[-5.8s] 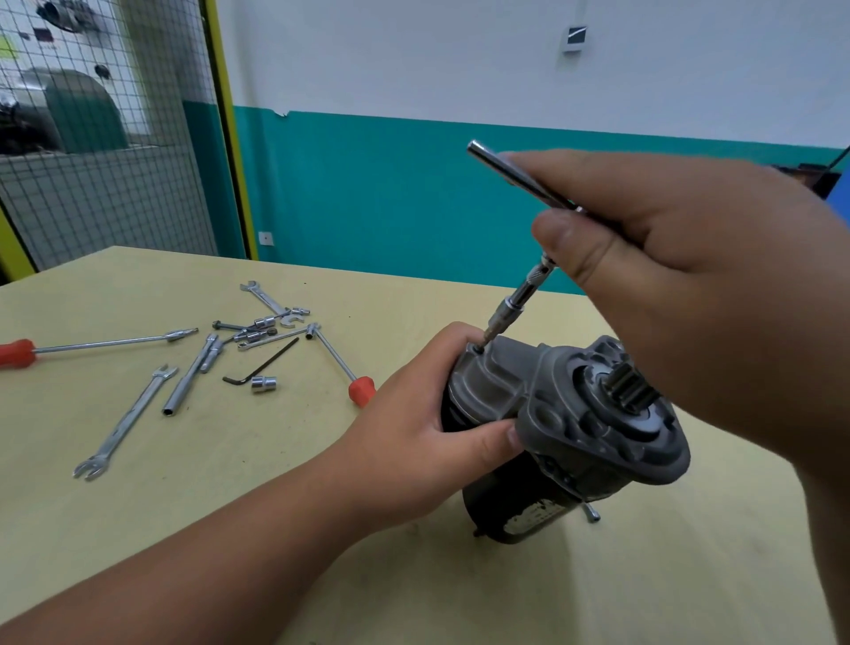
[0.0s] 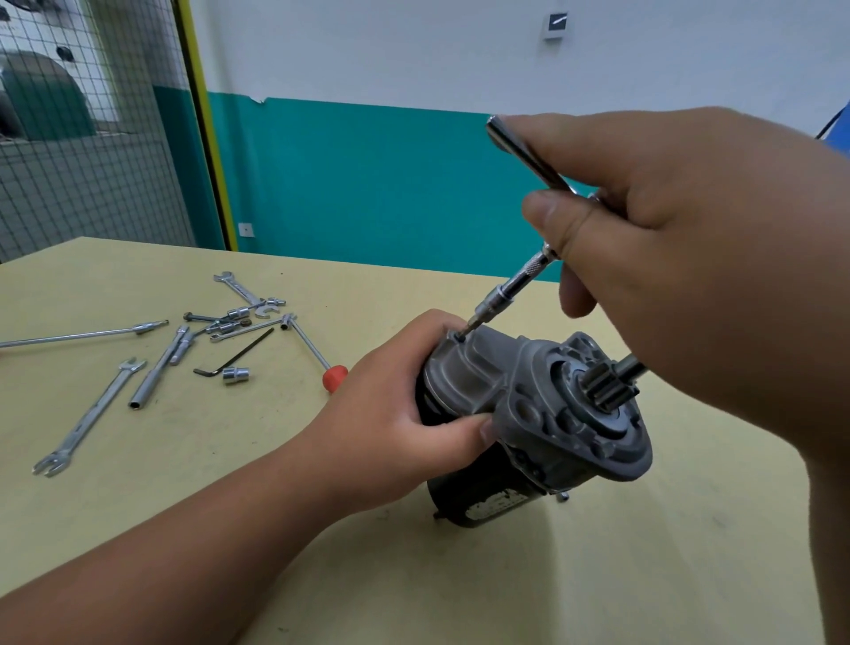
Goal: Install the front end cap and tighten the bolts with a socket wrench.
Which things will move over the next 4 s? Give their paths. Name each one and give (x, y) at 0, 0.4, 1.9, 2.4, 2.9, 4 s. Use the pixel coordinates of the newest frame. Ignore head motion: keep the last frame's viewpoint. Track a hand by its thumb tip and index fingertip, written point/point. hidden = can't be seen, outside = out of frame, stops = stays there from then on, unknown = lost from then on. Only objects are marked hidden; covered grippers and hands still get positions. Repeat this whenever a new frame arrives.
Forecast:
chrome T-handle socket wrench: (555, 247) (587, 231) hidden hidden (543, 246) (537, 261)
right hand: (513, 238)/(460, 293) (561, 221)/(522, 235) unknown

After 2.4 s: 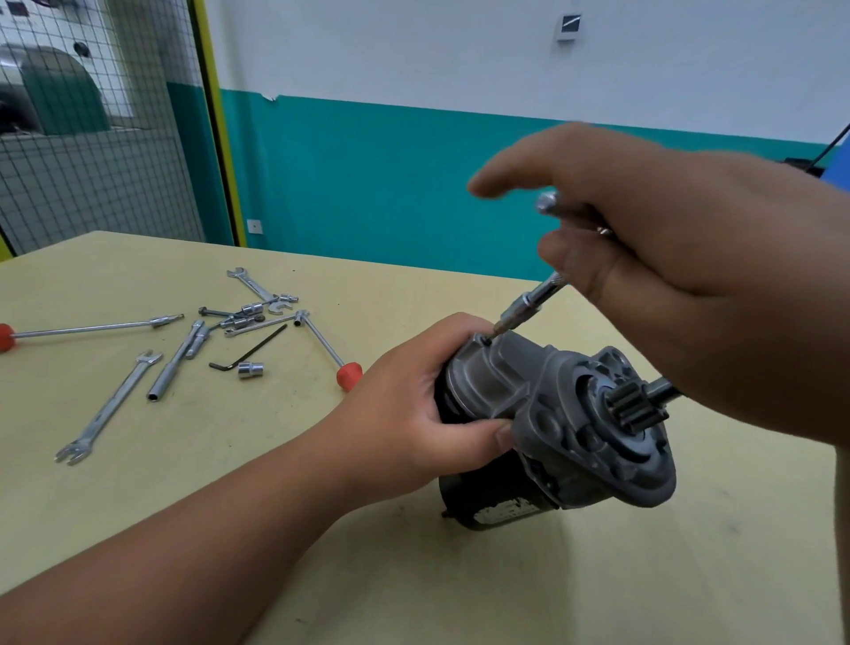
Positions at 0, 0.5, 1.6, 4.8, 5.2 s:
starter motor with gray end cap: (535, 426) (528, 420) (533, 422) (533, 428) (516, 411)
chrome T-handle socket wrench: hidden (572, 246) (563, 261) (589, 265) (655, 185)
left hand: (526, 413)/(522, 354) (517, 407)/(509, 348) (530, 414)/(516, 352) (525, 425)/(518, 350) (505, 411)/(497, 341)

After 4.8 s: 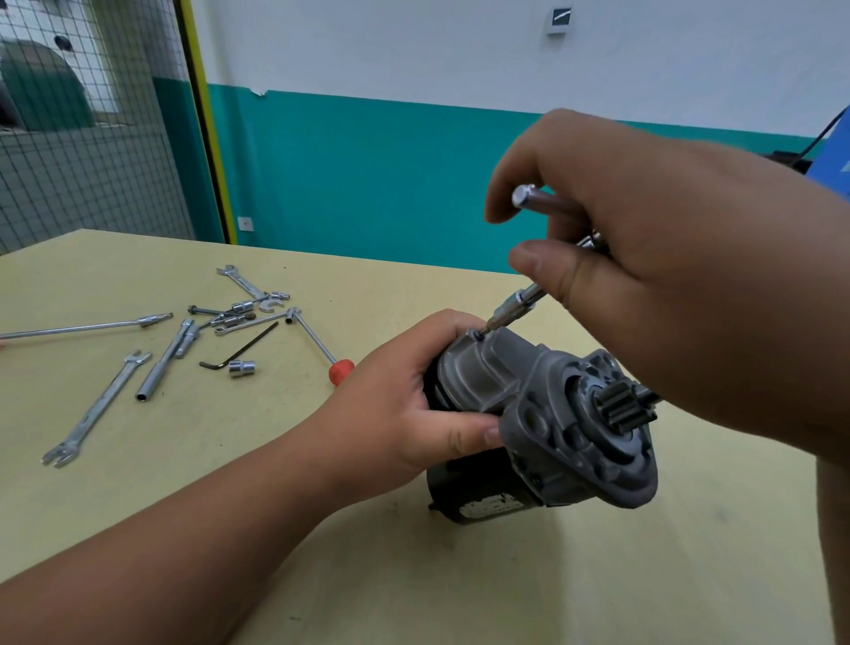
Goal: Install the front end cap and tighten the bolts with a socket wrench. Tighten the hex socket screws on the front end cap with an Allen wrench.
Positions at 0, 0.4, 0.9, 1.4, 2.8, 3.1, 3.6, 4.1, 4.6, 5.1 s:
starter motor with gray end cap: (523, 422) (507, 405) (434, 352) (425, 350) (446, 365) (444, 361) (443, 359) (443, 369) stops
chrome T-handle socket wrench: (574, 257) (640, 177) (614, 389) (605, 425) stops
long hex socket screw: hidden (562, 477) (562, 477) (575, 475) (474, 291) (472, 287) (439, 333) stops
long hex socket screw: hidden hidden (503, 437) (503, 437) (503, 437) (503, 437) (503, 437) (527, 441) (571, 269) (555, 316)
left hand: (516, 418)/(508, 344) (496, 405)/(488, 335) (416, 345)/(410, 300) (391, 350)/(410, 303) (437, 346)/(438, 308) (427, 341)/(434, 299) (430, 348)/(436, 308) (420, 360)/(431, 318) (430, 372)/(433, 324) (416, 378)/(434, 325)
right hand: (495, 274)/(485, 230) (605, 126)/(566, 110) (604, 394)/(593, 395) (582, 471)/(552, 476) (475, 281)/(476, 293) (470, 279)/(465, 283) (554, 273)/(544, 288) (504, 426)/(521, 428) (578, 254)/(580, 259) (563, 289)/(549, 308)

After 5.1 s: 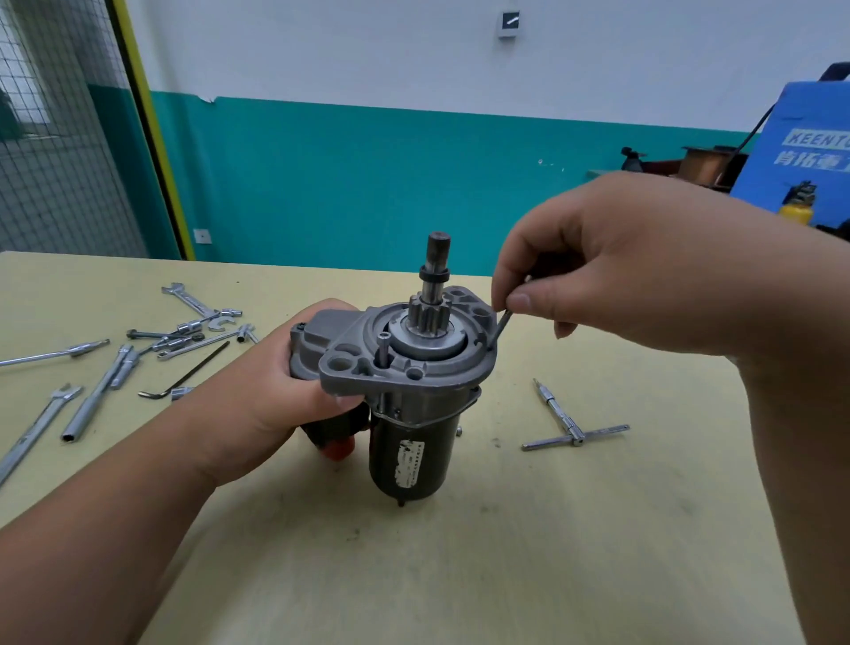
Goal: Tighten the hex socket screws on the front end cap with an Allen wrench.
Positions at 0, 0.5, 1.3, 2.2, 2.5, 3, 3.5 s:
starter motor with gray end cap: (401, 390) (400, 388) (402, 387) (409, 393) (409, 392) (422, 395) (421, 394)
long hex socket screw: (501, 327) (494, 328) (488, 329) (529, 342) stops
long hex socket screw: (460, 432) (460, 432) (460, 432) (489, 315) (500, 273) (439, 286) (435, 289)
left hand: (365, 399)/(386, 339) (377, 396)/(386, 336) (365, 393)/(380, 339) (385, 397)/(389, 337) (382, 400)/(391, 344) (408, 397)/(402, 349) (402, 395)/(400, 346)
right hand: (508, 297)/(496, 317) (479, 324)/(487, 329) (464, 293)/(480, 297) (452, 415)/(452, 413) (512, 271)/(510, 274) (457, 262)/(438, 259) (463, 272)/(430, 274)

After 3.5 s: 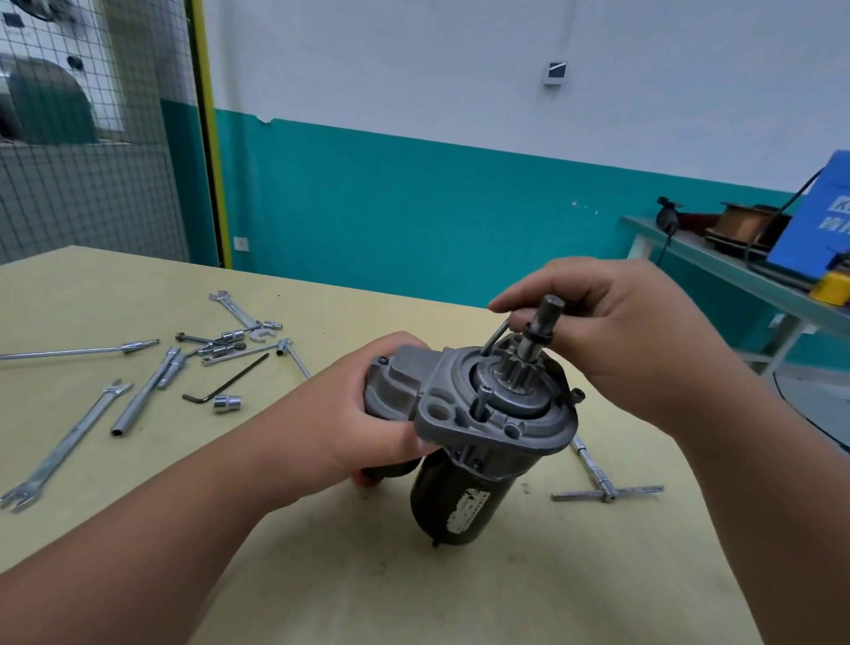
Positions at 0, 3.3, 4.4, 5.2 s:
black Allen wrench: (235, 378) outside (524, 266) (522, 288)
left hand: (449, 433)/(450, 383) (446, 429)/(448, 375) (467, 429)/(464, 359) (461, 424)/(459, 365)
right hand: (515, 317)/(490, 319) (132, 59)/(76, 37) (508, 262)/(513, 275) (491, 276)/(501, 291)

